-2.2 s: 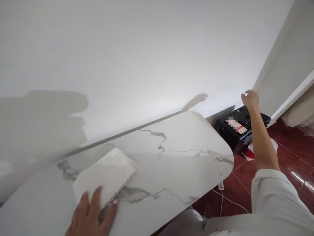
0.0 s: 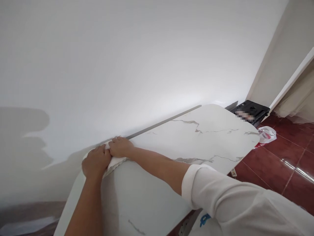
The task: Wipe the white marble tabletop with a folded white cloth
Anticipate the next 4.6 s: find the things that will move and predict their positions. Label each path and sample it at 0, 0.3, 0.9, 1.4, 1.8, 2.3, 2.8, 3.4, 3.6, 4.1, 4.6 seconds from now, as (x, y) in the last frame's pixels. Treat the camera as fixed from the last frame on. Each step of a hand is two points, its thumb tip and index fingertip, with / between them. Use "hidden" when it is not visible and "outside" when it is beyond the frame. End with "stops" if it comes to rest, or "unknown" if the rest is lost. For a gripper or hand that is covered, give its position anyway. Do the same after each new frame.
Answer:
folded white cloth: (110, 156) (116, 150) (73, 204) outside (83, 228) (83, 185) (101, 155) (112, 158) (108, 168) (92, 211) (122, 216)
left hand: (106, 149)/(107, 147) (115, 146)/(117, 144) (64, 200)/(74, 187) outside/(75, 226) (72, 218)/(81, 205) (73, 178)/(81, 172) (92, 151)/(97, 146) (105, 152)/(111, 146) (102, 162)/(110, 155) (89, 204)/(98, 185) (118, 210)/(118, 190)

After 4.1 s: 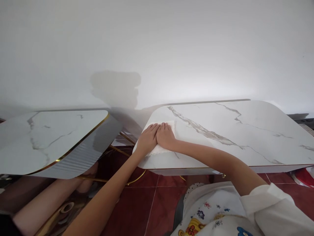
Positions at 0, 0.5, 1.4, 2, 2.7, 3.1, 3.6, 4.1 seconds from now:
folded white cloth: (158, 138) (171, 151) (176, 118) (180, 109) (183, 129) (187, 146) (198, 137) (187, 116)
left hand: (158, 133)/(163, 126) (170, 146)/(172, 135) (175, 111)/(176, 109) (179, 106)/(181, 107) (183, 126)/(184, 120) (186, 143)/(186, 134) (197, 133)/(198, 126) (187, 113)/(189, 111)
right hand: (159, 132)/(159, 125) (172, 145)/(168, 136) (177, 110)/(175, 109) (182, 105)/(181, 107) (185, 125)/(184, 119) (189, 142)/(187, 133) (200, 133)/(198, 126) (189, 113)/(188, 109)

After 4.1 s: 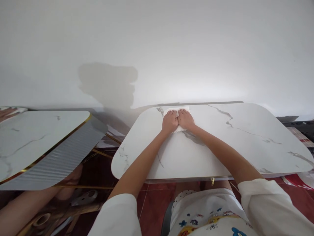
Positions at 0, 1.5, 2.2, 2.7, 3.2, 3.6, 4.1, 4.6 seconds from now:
folded white cloth: (178, 119) (190, 120) (185, 148) (194, 144) (190, 123) (186, 114) (190, 108) (198, 111)
left hand: (177, 116)/(179, 113) (190, 117)/(192, 113) (185, 143)/(185, 134) (194, 141)/(193, 133) (190, 120)/(192, 117) (187, 112)/(187, 109) (192, 106)/(191, 103) (199, 109)/(199, 105)
right hand: (179, 115)/(178, 111) (192, 117)/(191, 112) (187, 142)/(186, 133) (196, 139)/(194, 131) (193, 119)/(191, 115) (189, 111)/(187, 107) (193, 105)/(191, 102) (201, 108)/(199, 104)

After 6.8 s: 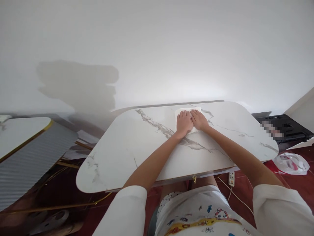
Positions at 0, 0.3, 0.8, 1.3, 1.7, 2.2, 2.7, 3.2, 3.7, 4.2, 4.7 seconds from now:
folded white cloth: (190, 121) (187, 114) (189, 108) (195, 109) (198, 114) (199, 125) (200, 139) (208, 141) (205, 125) (197, 113) (197, 109)
left hand: (191, 117)/(190, 113) (188, 111)/(188, 107) (190, 106)/(190, 103) (196, 106)/(197, 104) (199, 111)/(199, 108) (201, 122)/(200, 117) (201, 135)/(200, 128) (210, 138)/(208, 130) (208, 121)/(207, 117) (198, 110)/(197, 107) (199, 106)/(198, 103)
right hand: (192, 116)/(190, 111) (189, 110)/(187, 106) (191, 105)/(189, 102) (197, 106)/(196, 103) (201, 111)/(199, 107) (202, 121)/(200, 116) (203, 134)/(200, 127) (212, 136)/(207, 129) (209, 121)/(206, 116) (199, 109)/(196, 106) (200, 105)/(197, 102)

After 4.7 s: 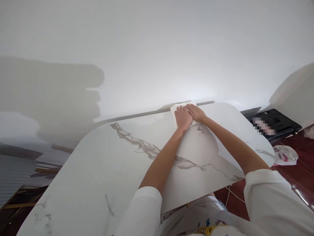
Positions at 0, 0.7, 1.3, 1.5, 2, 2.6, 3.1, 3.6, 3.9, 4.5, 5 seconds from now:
folded white cloth: (186, 114) (196, 118) (200, 128) (201, 133) (204, 145) (216, 156) (219, 141) (207, 125) (203, 118) (203, 110) (206, 112)
left hand: (188, 111)/(186, 108) (198, 115)/(196, 111) (202, 126)/(200, 120) (204, 130)/(201, 123) (208, 142)/(204, 133) (221, 154)/(215, 142) (223, 138)/(219, 130) (210, 122)/(208, 117) (206, 116)/(203, 111) (205, 107)/(204, 104) (210, 109)/(208, 105)
right hand: (189, 110)/(185, 106) (199, 113)/(195, 109) (203, 124)/(198, 118) (204, 128)/(199, 122) (207, 139)/(202, 131) (220, 152)/(212, 141) (223, 136)/(217, 128) (211, 120)/(206, 115) (206, 114)/(201, 110) (206, 106)/(202, 103) (211, 108)/(207, 104)

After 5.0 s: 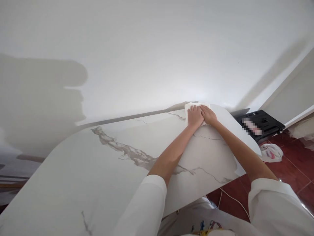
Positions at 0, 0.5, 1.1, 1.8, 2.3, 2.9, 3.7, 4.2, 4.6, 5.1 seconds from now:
folded white cloth: (198, 114) (206, 126) (212, 146) (227, 151) (219, 131) (207, 117) (207, 112) (214, 120) (219, 129) (225, 145)
left hand: (201, 111)/(199, 108) (209, 123)/(207, 118) (216, 144)/(212, 135) (231, 149)/(226, 139) (222, 128)/(220, 123) (209, 114)/(208, 110) (212, 109)/(210, 106) (217, 116)/(215, 112) (223, 127)/(220, 121) (231, 142)/(225, 132)
right hand: (202, 110)/(199, 106) (210, 121)/(205, 116) (216, 142)/(210, 133) (230, 146)/(223, 137) (222, 126)/(217, 121) (210, 113)/(206, 109) (212, 108)/(208, 104) (218, 115)/(213, 111) (222, 124)/(216, 119) (229, 138)/(221, 130)

